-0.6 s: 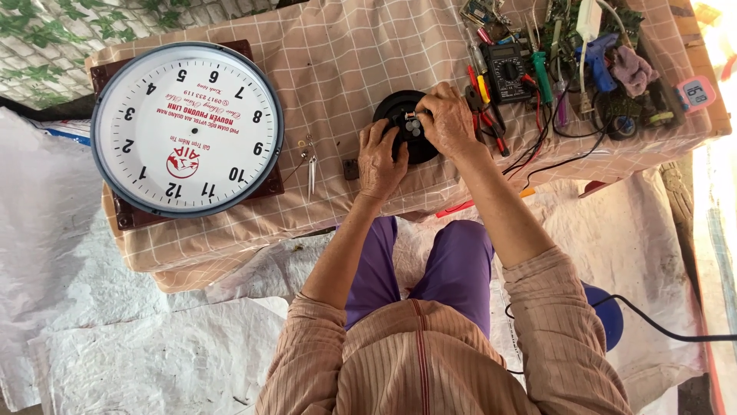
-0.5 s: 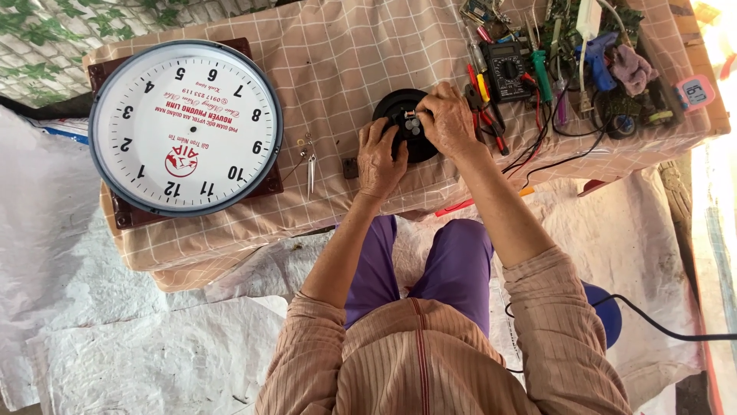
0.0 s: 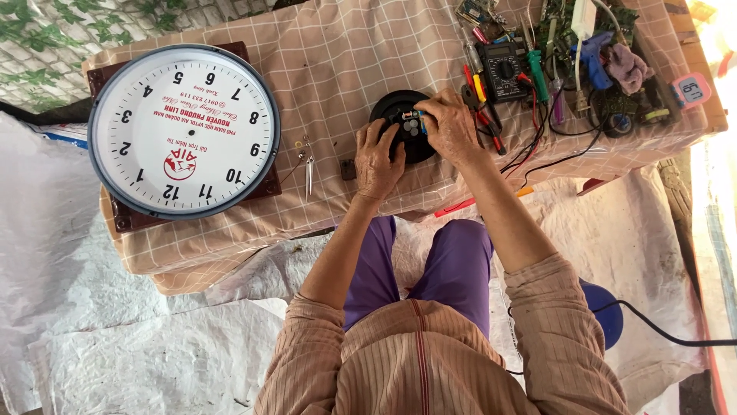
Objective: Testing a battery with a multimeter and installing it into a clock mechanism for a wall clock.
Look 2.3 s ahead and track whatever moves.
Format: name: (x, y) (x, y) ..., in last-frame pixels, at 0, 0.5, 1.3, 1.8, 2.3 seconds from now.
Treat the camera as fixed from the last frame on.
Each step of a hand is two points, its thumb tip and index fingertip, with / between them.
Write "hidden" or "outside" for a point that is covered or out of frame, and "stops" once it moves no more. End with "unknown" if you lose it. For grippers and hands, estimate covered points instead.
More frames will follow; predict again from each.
right hand: (421, 115)/(418, 109) (418, 115)/(418, 110) (418, 115)/(421, 115) (424, 114)/(421, 111) (436, 123)/(430, 118)

